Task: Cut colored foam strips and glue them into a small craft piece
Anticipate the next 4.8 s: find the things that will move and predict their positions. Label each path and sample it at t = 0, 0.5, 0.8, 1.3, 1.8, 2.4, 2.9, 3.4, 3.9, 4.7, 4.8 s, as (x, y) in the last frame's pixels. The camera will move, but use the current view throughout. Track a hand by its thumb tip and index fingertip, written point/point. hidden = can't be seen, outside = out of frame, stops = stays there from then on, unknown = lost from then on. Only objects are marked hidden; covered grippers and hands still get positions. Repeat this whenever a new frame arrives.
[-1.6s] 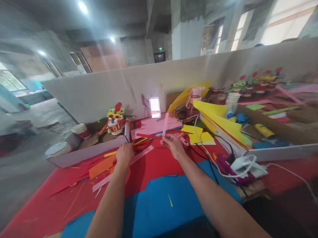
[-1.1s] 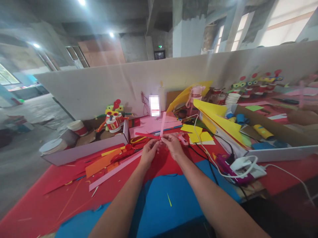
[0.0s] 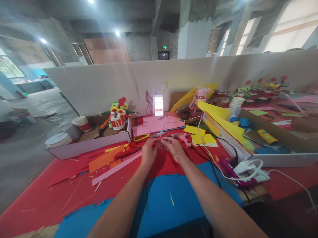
pink foam strip: (163, 128) (159, 129) (153, 131) (156, 133) (154, 132) (158, 134) (158, 134) (161, 130) (166, 130) (158, 148) (153, 150)
red foam strip: (156, 141) (166, 143) (168, 136) (167, 137) (163, 144) (151, 145) (150, 143) (148, 142) (149, 136) (151, 132) (151, 132)

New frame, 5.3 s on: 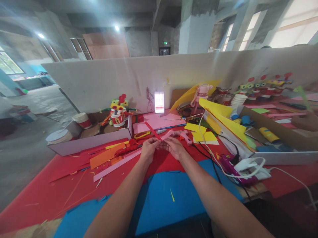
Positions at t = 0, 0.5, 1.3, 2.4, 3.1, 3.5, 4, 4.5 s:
pink foam strip: (167, 135) (151, 149) (146, 141) (149, 143) (148, 142) stops
red foam strip: (152, 130) (152, 131) (158, 126) (157, 126) (160, 126) stops

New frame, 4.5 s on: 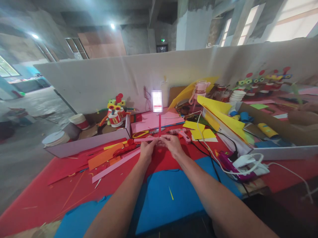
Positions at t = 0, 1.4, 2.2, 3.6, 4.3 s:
pink foam strip: (146, 139) (152, 128) (154, 130) (162, 127) (165, 127)
red foam strip: (160, 125) (167, 131) (155, 145) (150, 139) (152, 136)
left hand: (159, 138)/(157, 140) (160, 139)/(158, 140) (160, 139)/(159, 140) (158, 137)/(157, 141) (144, 132)/(143, 136)

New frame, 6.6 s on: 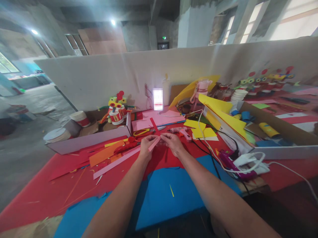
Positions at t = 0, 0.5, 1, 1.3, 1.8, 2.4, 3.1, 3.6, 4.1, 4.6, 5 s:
pink foam strip: (154, 143) (150, 135) (149, 135) (152, 131) (156, 128) (154, 129) (157, 131) (157, 130) (162, 124) stops
red foam strip: (155, 126) (161, 122) (164, 125) (165, 124) (167, 132) (167, 135) (162, 139) (153, 140) (154, 135) stops

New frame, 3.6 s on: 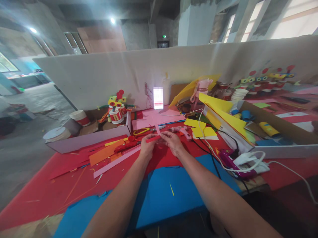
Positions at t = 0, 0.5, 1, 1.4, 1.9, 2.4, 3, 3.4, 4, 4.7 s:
pink foam strip: (158, 129) (162, 124) (162, 126) (163, 125) (162, 126) (161, 126) (162, 126) (163, 126) (166, 129) (166, 130)
red foam strip: (153, 139) (154, 134) (152, 135) (151, 135) (152, 135) (150, 136) (150, 134) (151, 132) (151, 128) (151, 128)
right hand: (160, 134)/(160, 135) (163, 132)/(163, 132) (161, 134)/(163, 135) (161, 134)/(163, 134) (160, 135)/(162, 134) (158, 135)/(161, 134) (159, 134)/(161, 134) (159, 136)/(160, 134) (159, 135)/(161, 135) (173, 126)/(173, 129)

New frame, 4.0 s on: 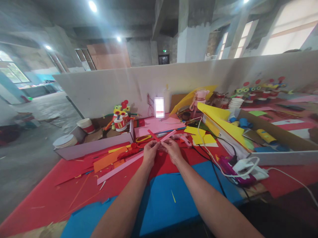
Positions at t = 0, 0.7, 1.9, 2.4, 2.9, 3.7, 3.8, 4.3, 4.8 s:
pink foam strip: (168, 136) (168, 137) (156, 147) (155, 147) (151, 143) stops
red foam strip: (154, 136) (154, 135) (155, 135) (157, 134) (160, 132) stops
right hand: (161, 142)/(163, 142) (174, 133)/(175, 136) (162, 142)/(162, 143) stops

